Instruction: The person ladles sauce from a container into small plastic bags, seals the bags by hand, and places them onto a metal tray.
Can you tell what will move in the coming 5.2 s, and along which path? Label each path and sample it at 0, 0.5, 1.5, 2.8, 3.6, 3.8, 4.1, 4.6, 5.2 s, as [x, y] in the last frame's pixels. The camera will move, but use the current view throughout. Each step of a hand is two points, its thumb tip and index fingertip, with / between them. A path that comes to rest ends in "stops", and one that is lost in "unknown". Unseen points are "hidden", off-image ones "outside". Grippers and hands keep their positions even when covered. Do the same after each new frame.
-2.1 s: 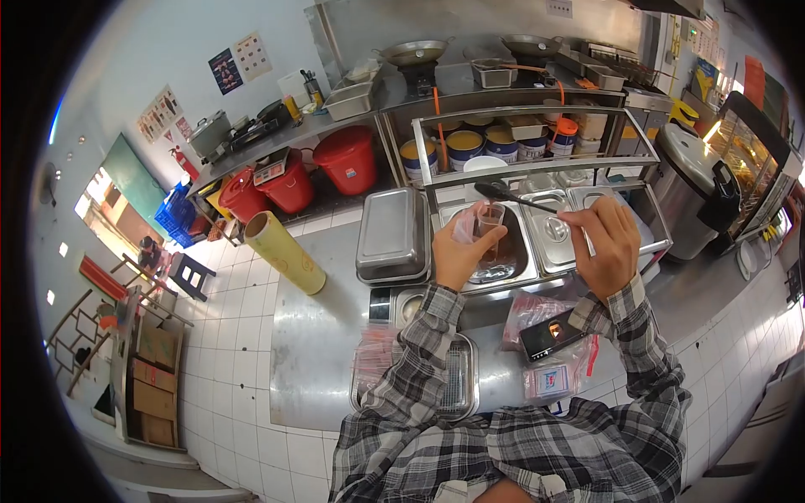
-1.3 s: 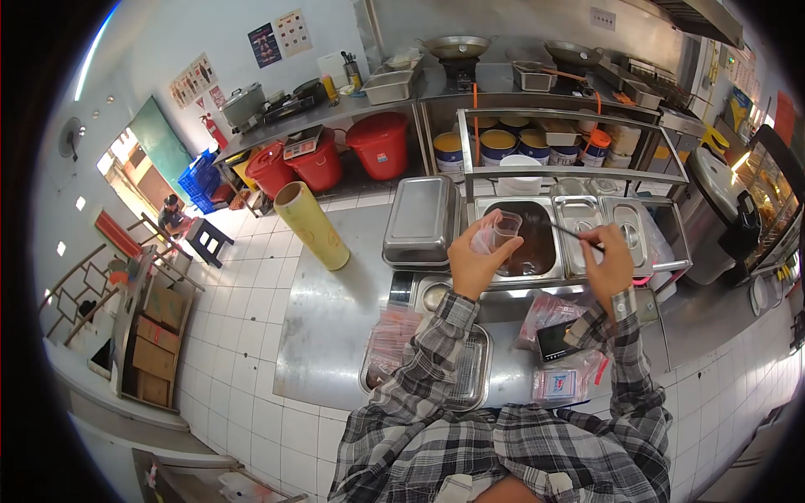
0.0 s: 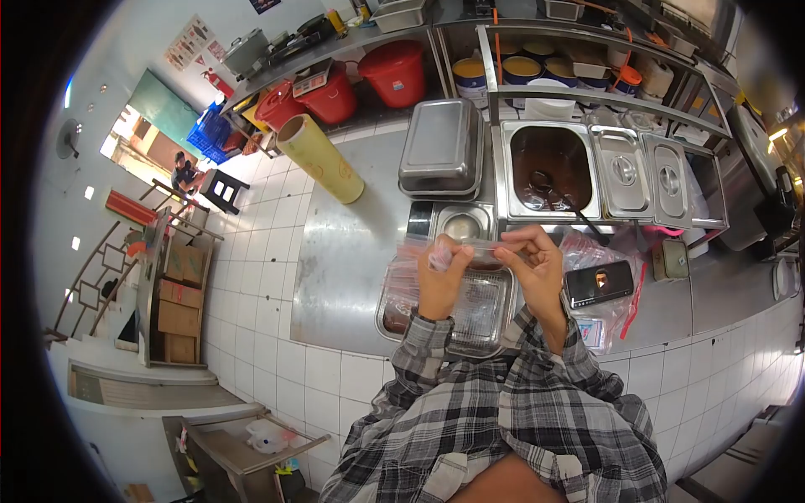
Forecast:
bunch of empty plastic bags: [440, 255] [424, 312] [410, 282] [467, 261] [466, 264] [460, 264] [464, 273] [461, 265] [466, 274]
small clear zip bag: [484, 260] [446, 305] [435, 296] hidden hidden hidden hidden hidden hidden
small clear zip bag: hidden hidden hidden hidden [494, 258] [488, 257] [485, 258] [477, 256] [477, 260]
left hand: [470, 248]/[465, 252] [446, 305]/[442, 305] [420, 287]/[413, 273] [484, 255]/[485, 245] [503, 260]/[496, 255] [496, 262]/[493, 261] [489, 260]/[483, 266] [479, 260]/[460, 261] [489, 282]/[471, 244]
right hand: [498, 253]/[505, 236] [454, 305]/[454, 285] [445, 285]/[450, 272] [494, 263]/[495, 246] [501, 266]/[503, 234] [501, 267]/[500, 236] [500, 264]/[500, 240] [491, 264]/[481, 244] [488, 275]/[485, 224]

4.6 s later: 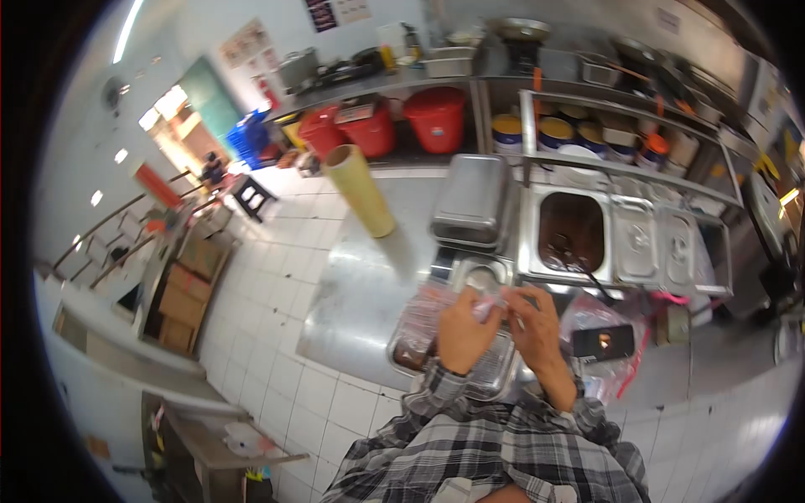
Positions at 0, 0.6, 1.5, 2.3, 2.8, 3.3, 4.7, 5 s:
black ladle: [580, 265] [580, 265] [587, 255] [583, 263] [627, 201] [647, 188] [633, 188] [627, 193]
bunch of empty plastic bags: [482, 308] [485, 317] [491, 313] [476, 283] [539, 225] [568, 199] [561, 201] [554, 208]
small clear zip bag: [497, 302] [496, 305] [516, 309] [501, 274] [562, 223] [589, 208] [584, 215] [578, 213]
left hand: [498, 306]/[481, 304] [504, 327]/[493, 291] [518, 327]/[520, 286] [509, 291]/[501, 253] [570, 240]/[556, 204] [604, 210]/[592, 185] [597, 213]/[583, 183] [590, 220]/[576, 185]
right hand: [508, 311]/[503, 291] [504, 321]/[509, 275] [605, 279]/[604, 264] [598, 276]/[603, 263] [654, 226]/[663, 210] [680, 217]/[689, 202] [678, 216]/[676, 214] [666, 217]/[670, 211]

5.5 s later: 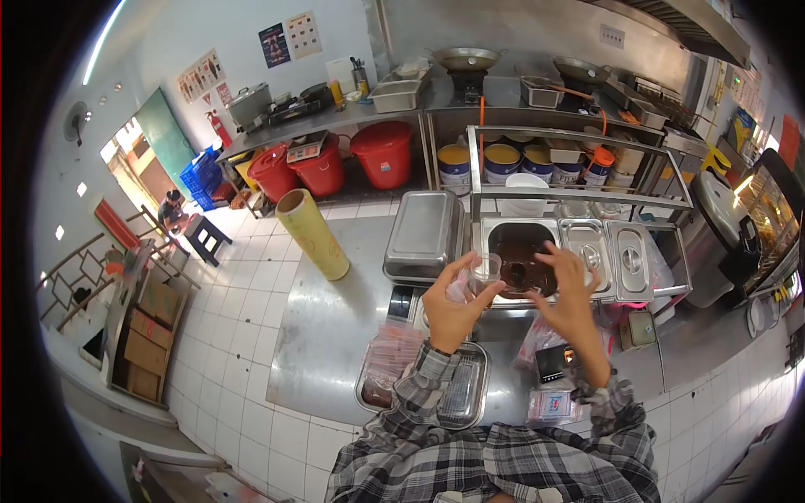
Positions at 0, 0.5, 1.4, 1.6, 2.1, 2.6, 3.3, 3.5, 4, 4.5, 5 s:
bunch of empty plastic bags: [458, 288] [402, 334] [396, 387] [399, 395] [389, 376] [388, 369] [370, 353] [417, 363] [433, 353] [430, 349] [455, 353]
small clear zip bag: [484, 278] [449, 334] [413, 374] [411, 380] [414, 384] [413, 379] [411, 375] hidden hidden hidden hidden
left hand: [499, 285]/[473, 253] [433, 321]/[429, 317] [415, 382]/[413, 381] [414, 391]/[408, 387] [401, 377]/[401, 373] [402, 372]/[392, 365] [386, 347]/[382, 342] [406, 340]/[430, 333] [456, 351]/[454, 349] [454, 346]/[448, 344] [476, 351]/[469, 351]
right hand: [537, 290]/[545, 258] [468, 326]/[475, 298] [424, 383]/[425, 367] [416, 393]/[416, 378] [421, 384]/[426, 367] [423, 377]/[425, 362] [425, 371]/[426, 352] [431, 362]/[438, 337] [460, 356]/[469, 335] [478, 351]/[491, 328] [479, 351]/[477, 334]

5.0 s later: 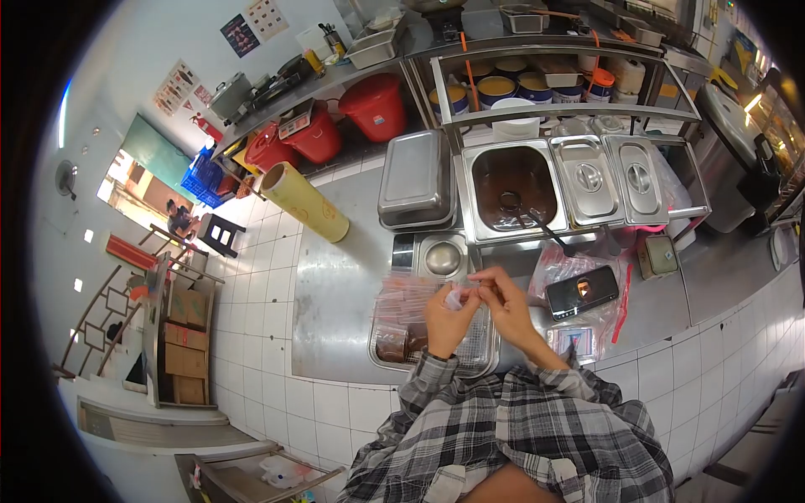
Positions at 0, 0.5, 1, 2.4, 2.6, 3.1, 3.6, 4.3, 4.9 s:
black ladle: [535, 219] [535, 219] [535, 219] [537, 201] [552, 167] [572, 130] [568, 131] [551, 140] [560, 145]
bunch of empty plastic bags: [454, 298] [452, 293] [465, 301] [431, 256] [448, 222] [487, 170] [485, 167] [476, 171] [461, 190]
small clear zip bag: [468, 290] [466, 285] [475, 294] [454, 243] [473, 212] [512, 169] [513, 168] [505, 172] [488, 186]
left hand: [476, 293]/[470, 293] [469, 291]/[455, 292] [486, 312]/[481, 273] [471, 259]/[448, 224] [487, 222]/[461, 192] [527, 178]/[500, 152] [525, 171]/[500, 143] [520, 174]/[496, 145] [503, 191]/[476, 161]
right hand: [478, 293]/[472, 275] [487, 294]/[468, 270] [490, 300]/[479, 257] [577, 221]/[575, 204] [601, 188]/[597, 169] [628, 152]/[626, 129] [628, 154]/[623, 134] [626, 166]/[609, 155] [611, 168]/[605, 146]

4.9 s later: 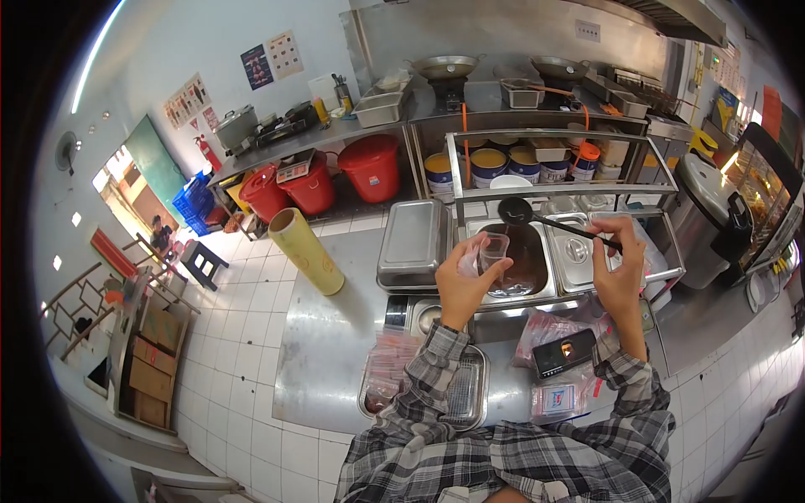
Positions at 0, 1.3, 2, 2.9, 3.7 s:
black ladle: [555, 224] [533, 283] stops
bunch of empty plastic bags: [469, 260] [404, 363] [391, 400] [392, 362] [411, 366]
small clear zip bag: [493, 258] [430, 359] [408, 387] [408, 386] hidden
left hand: [506, 263]/[484, 235] [421, 352]/[418, 352] [404, 399]/[400, 400] [405, 369]/[397, 361] [400, 342]/[425, 338]
right hand: [598, 244]/[595, 227] [442, 350]/[447, 330] [415, 399]/[413, 383] [411, 405]/[407, 381] [422, 367]/[430, 343]

